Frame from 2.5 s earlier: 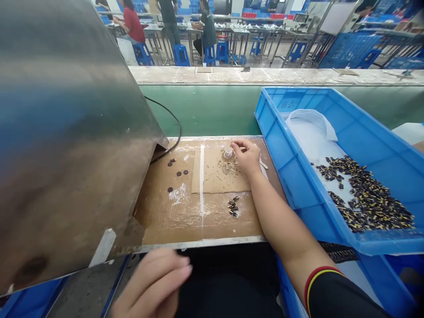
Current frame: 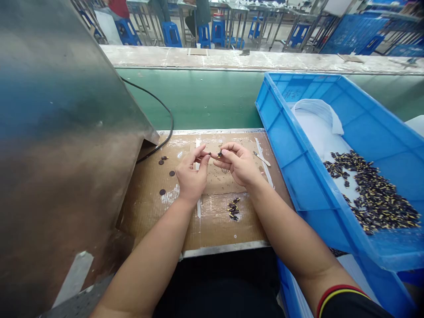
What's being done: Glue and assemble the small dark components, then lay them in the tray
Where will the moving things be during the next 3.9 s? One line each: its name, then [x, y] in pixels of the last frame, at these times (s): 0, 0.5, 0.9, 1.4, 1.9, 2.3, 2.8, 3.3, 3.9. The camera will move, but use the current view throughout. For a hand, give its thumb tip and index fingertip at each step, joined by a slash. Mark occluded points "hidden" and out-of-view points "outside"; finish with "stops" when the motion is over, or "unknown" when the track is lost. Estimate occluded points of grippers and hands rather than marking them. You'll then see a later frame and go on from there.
small black and yellow component: [221, 154] [223, 155] [223, 156] [218, 152] [209, 155] [209, 155] [209, 155] [212, 152] [210, 155]
left hand: [209, 157]/[206, 146] [211, 159]/[214, 155] [213, 160]/[215, 156] [204, 152]/[205, 152] [203, 152]/[201, 152] [204, 154]/[202, 153] [208, 157]/[204, 153] [210, 159]/[211, 151] [209, 161]/[211, 155]
right hand: [222, 151]/[224, 151] [223, 153]/[227, 152] [224, 153]/[227, 152] [220, 151]/[220, 150] [213, 161]/[211, 152] [213, 162]/[210, 153] [215, 162]/[210, 155] [219, 160]/[212, 153] [215, 164]/[210, 161]

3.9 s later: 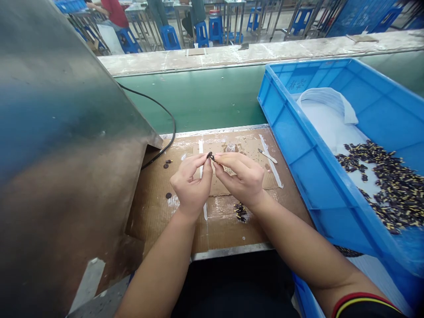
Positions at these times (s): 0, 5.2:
left hand: [211, 163]/[212, 157] [178, 304]/[185, 299]
right hand: [217, 166]/[212, 163] [235, 141]/[232, 142]

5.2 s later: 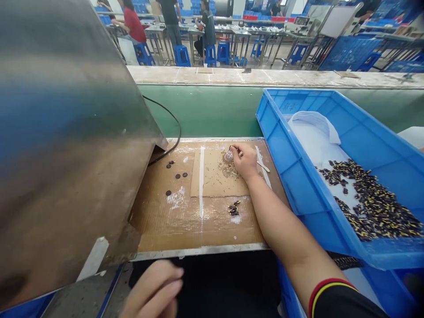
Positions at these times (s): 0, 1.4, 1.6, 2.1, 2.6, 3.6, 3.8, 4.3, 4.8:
small black and yellow component: [231, 148] [234, 145] [235, 156] [232, 164] [232, 163] [222, 162] stops
left hand: [173, 283]/[180, 276] [220, 162]/[219, 160] [219, 162]/[218, 160] [221, 162]/[221, 159] [222, 163]/[219, 158] [217, 161]/[215, 159] [217, 160]/[216, 159] [220, 162]/[218, 159] [223, 164]/[220, 160]
right hand: [233, 149]/[230, 149] [239, 143]/[237, 145] [239, 152]/[237, 153] [234, 159]/[233, 162] [234, 160]/[233, 162] [224, 167]/[225, 162] stops

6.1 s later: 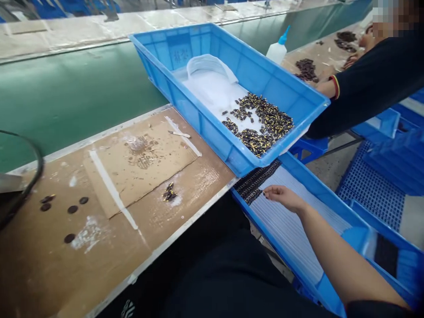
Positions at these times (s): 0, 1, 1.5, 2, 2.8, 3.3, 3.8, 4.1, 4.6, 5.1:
small black and yellow component: hidden hidden hidden [131, 170] [122, 132] [119, 132] [110, 128] [111, 127] [94, 158] [95, 148]
small dark round disc: hidden hidden hidden hidden hidden hidden hidden [113, 161] [93, 164] [98, 161]
right hand: [265, 195]/[261, 194] [265, 192]/[263, 194] [167, 199]/[161, 198] [132, 175]/[131, 172] [123, 133]/[122, 132] [121, 133]/[119, 131] [115, 128]/[111, 126] [113, 125]/[115, 126] [94, 159]/[108, 155] [95, 150]/[100, 146]

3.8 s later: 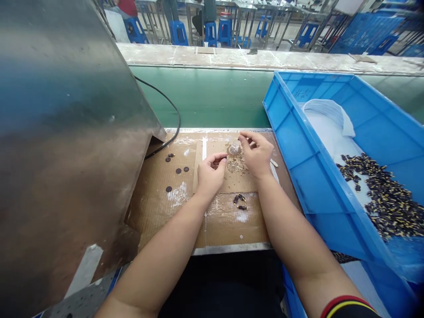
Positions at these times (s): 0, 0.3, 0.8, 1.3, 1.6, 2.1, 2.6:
small black and yellow component: [239, 135] [243, 137] [229, 154] [234, 149] [232, 153] [225, 157] [224, 159]
left hand: [227, 159]/[227, 155] [227, 159]/[223, 151] [220, 156]/[217, 154] [228, 162]/[225, 156] [221, 158]/[217, 156] stops
right hand: [243, 137]/[240, 134] [247, 136]/[245, 136] [231, 156]/[234, 156] [237, 152]/[234, 148] [235, 154]/[233, 151] [227, 163]/[226, 155] [231, 165]/[225, 159]

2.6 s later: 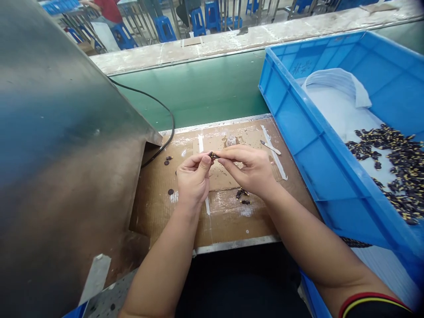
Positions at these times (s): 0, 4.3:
right hand: [223, 161]/[214, 156] [238, 195]/[236, 198]

